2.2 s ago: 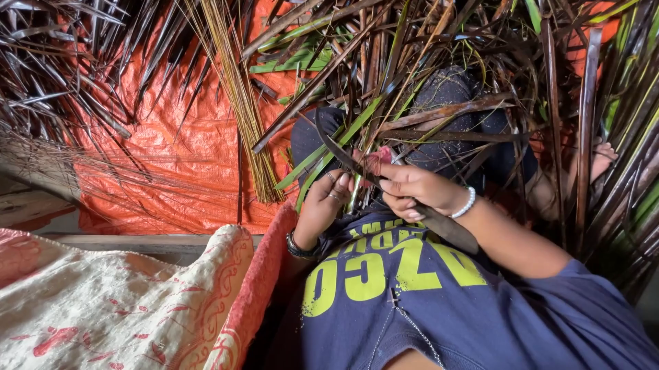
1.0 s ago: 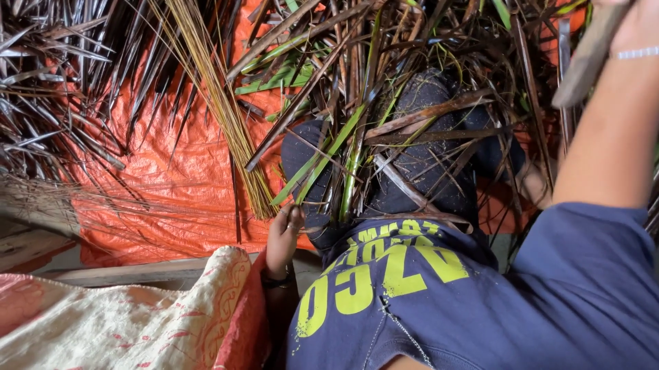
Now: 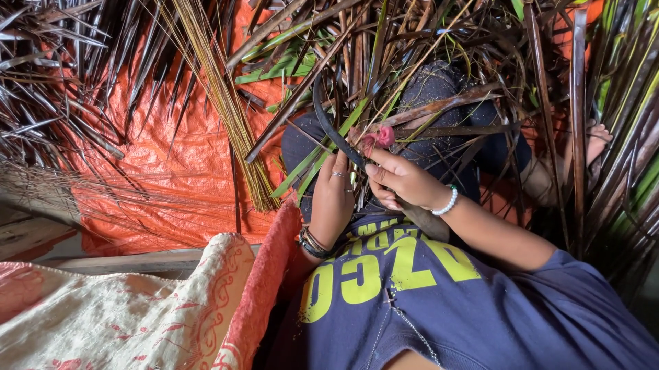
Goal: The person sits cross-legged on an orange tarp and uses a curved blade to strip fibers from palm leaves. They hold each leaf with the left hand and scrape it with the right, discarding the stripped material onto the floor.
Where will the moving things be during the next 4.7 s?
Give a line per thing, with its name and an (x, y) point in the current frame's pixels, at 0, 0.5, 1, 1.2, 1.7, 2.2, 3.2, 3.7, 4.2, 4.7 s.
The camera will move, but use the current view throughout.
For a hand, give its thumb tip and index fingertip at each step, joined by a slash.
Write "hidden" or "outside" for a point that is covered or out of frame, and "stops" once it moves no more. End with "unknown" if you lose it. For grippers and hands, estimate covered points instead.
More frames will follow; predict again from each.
curved knife with wooden handle: (369, 168) (365, 177) (360, 168) (356, 169) (354, 169) (399, 105) (383, 128) (375, 144) (449, 69) (406, 127)
thin yellow palm leaf rib: (404, 87) (387, 95) (410, 79) (424, 83) (394, 85) (383, 105) (378, 89) (385, 73) (415, 77) (398, 94)
left hand: (345, 170)/(343, 143) (339, 173)/(349, 163) (335, 163)/(340, 148) (332, 161)/(340, 143) (329, 169)/(341, 156) (323, 168)/(328, 151) (318, 174)/(330, 160) (334, 178)/(347, 165) (318, 192)/(330, 189) (327, 187)/(332, 180)
right hand: (370, 168)/(351, 149) (375, 181)/(348, 170) (365, 170)/(345, 157) (362, 170)/(340, 152) (363, 170)/(343, 159) (406, 119)/(399, 121) (394, 134)/(381, 140) (385, 151)/(371, 157) (461, 74)/(443, 82) (414, 129)/(382, 112)

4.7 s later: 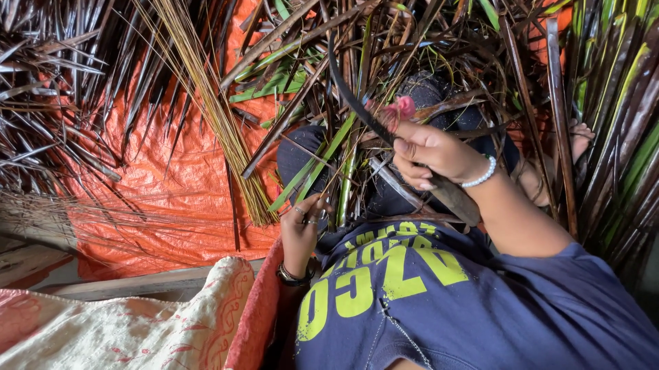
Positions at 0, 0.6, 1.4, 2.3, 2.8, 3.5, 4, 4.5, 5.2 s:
curved knife with wooden handle: (392, 141) (408, 126) (438, 88) (379, 154) (399, 126) (381, 155) (411, 129) (379, 160) (372, 158)
thin yellow palm leaf rib: (383, 111) (387, 105) (399, 109) (380, 117) (377, 116) (344, 140) (338, 164) (351, 144) (371, 132)
left hand: (321, 202)/(325, 195) (328, 208)/(330, 201) (312, 217)/(321, 213) (327, 203)/(337, 209) (302, 211)/(314, 204) (265, 157)/(293, 139) (246, 174)/(254, 161) (319, 184)/(331, 181) (347, 176)/(361, 179)
right hand: (399, 143)/(368, 128) (410, 122)/(411, 136) (444, 100)/(450, 117) (387, 159)/(376, 162) (407, 128)/(391, 135) (390, 155)/(368, 141) (417, 138)/(419, 150) (388, 161)/(361, 136) (376, 158)/(357, 157)

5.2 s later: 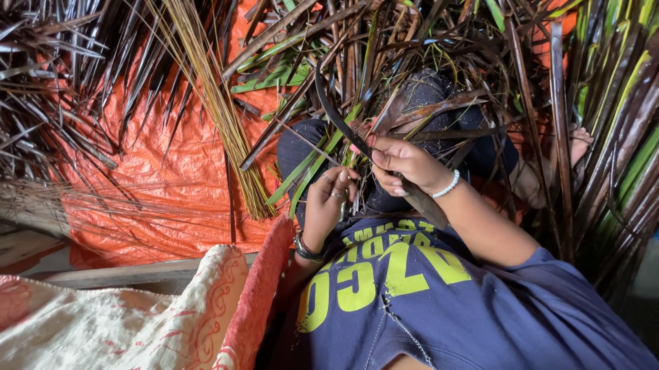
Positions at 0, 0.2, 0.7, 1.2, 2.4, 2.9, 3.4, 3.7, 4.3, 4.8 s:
curved knife with wooden handle: (371, 154) (390, 130) (366, 166) (417, 96) (505, 76) (476, 85) (541, 91) (535, 115) (468, 96) (401, 121)
thin yellow palm leaf rib: (371, 128) (383, 123) (369, 133) (381, 119) (385, 115) (137, 94) hidden hidden hidden hidden
long brown palm leaf: hidden hidden hidden hidden hidden hidden hidden hidden (439, 90) (385, 57)
left hand: (345, 171)/(359, 175) (346, 181)/(358, 191) (338, 185)/(351, 194) (339, 200)/(346, 209) (290, 198)/(303, 185) (198, 204)/(201, 151) (203, 178)/(203, 164) (227, 178)/(231, 166) (286, 133)/(265, 117) (336, 167)/(325, 160)
right hand: (375, 155)/(356, 153) (391, 126)/(392, 142) (371, 167)/(347, 157) (413, 99)/(417, 100) (514, 54)/(518, 54) (474, 82)/(482, 91) (519, 92)/(545, 69) (522, 135)/(551, 104) (470, 101)/(468, 99) (388, 132)/(399, 117)

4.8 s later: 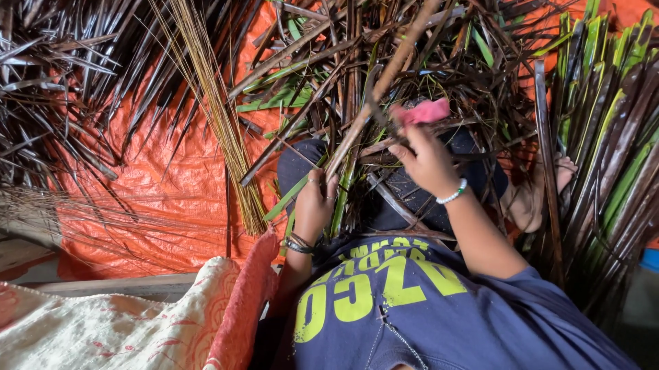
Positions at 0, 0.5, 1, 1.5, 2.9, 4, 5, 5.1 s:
curved knife with wooden handle: (399, 139) (347, 188) (349, 195) (347, 196) (362, 152) hidden (498, 91) (495, 92)
long brown palm leaf: (386, 80) (382, 84) (425, 91) (407, 92) (368, 90) (390, 124) (403, 125) (396, 122)
left hand: (336, 181)/(326, 174) (327, 176)/(337, 173) (332, 184)/(336, 200) (326, 191)/(337, 202) (382, 169)/(350, 129) (261, 211)/(266, 199) (324, 193)/(318, 181) (319, 188)/(316, 183)
right hand: (387, 148)/(397, 135) (346, 186)/(332, 176) (353, 192)/(338, 197) (355, 193)/(339, 199) (363, 146)/(354, 130) unknown

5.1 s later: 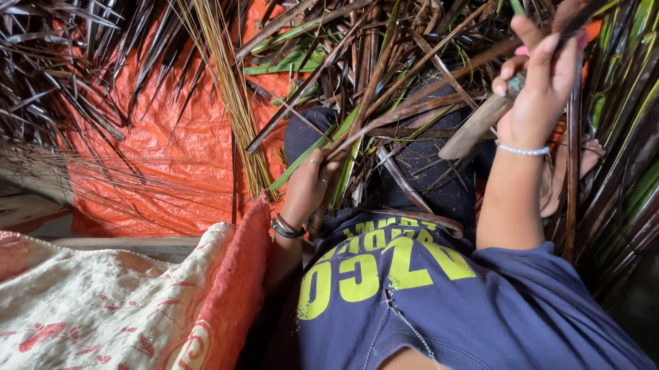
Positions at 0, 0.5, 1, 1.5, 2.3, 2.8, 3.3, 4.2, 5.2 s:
curved knife with wooden handle: (541, 64) (376, 159) (372, 165) (372, 175) (401, 137) (498, 48) (605, 9) (384, 150) (387, 158)
long brown palm leaf: (422, 95) (414, 73) (420, 71) (402, 90) (405, 95) (422, 94) (437, 97) (395, 110) (399, 112)
left hand: (333, 163)/(330, 157) (353, 152)/(365, 152) (355, 158)/(364, 158) (355, 166)/(358, 183) (338, 183)/(343, 200) (311, 206)/(315, 220) (304, 186)/(310, 181) (346, 180)/(350, 164) (340, 192)/(348, 185)
right hand: (549, 39)/(548, 25) (383, 154)/(365, 143) (376, 163)/(358, 157) (379, 174)/(361, 172) (406, 135)/(388, 129) (495, 53)/(490, 48) (493, 50)/(490, 49) (389, 151)/(371, 135) (392, 153)/(375, 141)

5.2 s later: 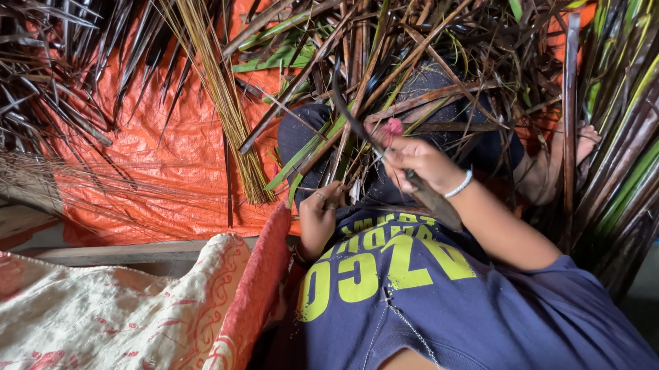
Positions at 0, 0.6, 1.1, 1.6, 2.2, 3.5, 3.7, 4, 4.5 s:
curved knife with wooden handle: (383, 156) (397, 136) (381, 153) (382, 153) (368, 163) (366, 167) (403, 117) (358, 181) (380, 135)
long brown palm leaf: (393, 108) (394, 108) (395, 103) (394, 110) (394, 112) (390, 116) (390, 99) (410, 111) (379, 106)
left hand: (336, 191)/(344, 184) (339, 192)/(349, 206) (350, 175)/(362, 189) (351, 161)/(364, 176) (354, 151)/(366, 170) (336, 179)/(344, 189) (332, 183)/(340, 189) (336, 184)/(342, 180) (336, 184)/(342, 177)
right hand: (388, 151)/(370, 138) (400, 143)/(383, 132) (391, 152)/(371, 142) (388, 157)/(371, 120) (378, 165)/(356, 148) (372, 163)/(355, 162) (401, 115)/(386, 117) (363, 174)/(348, 178) (383, 134)/(361, 130)

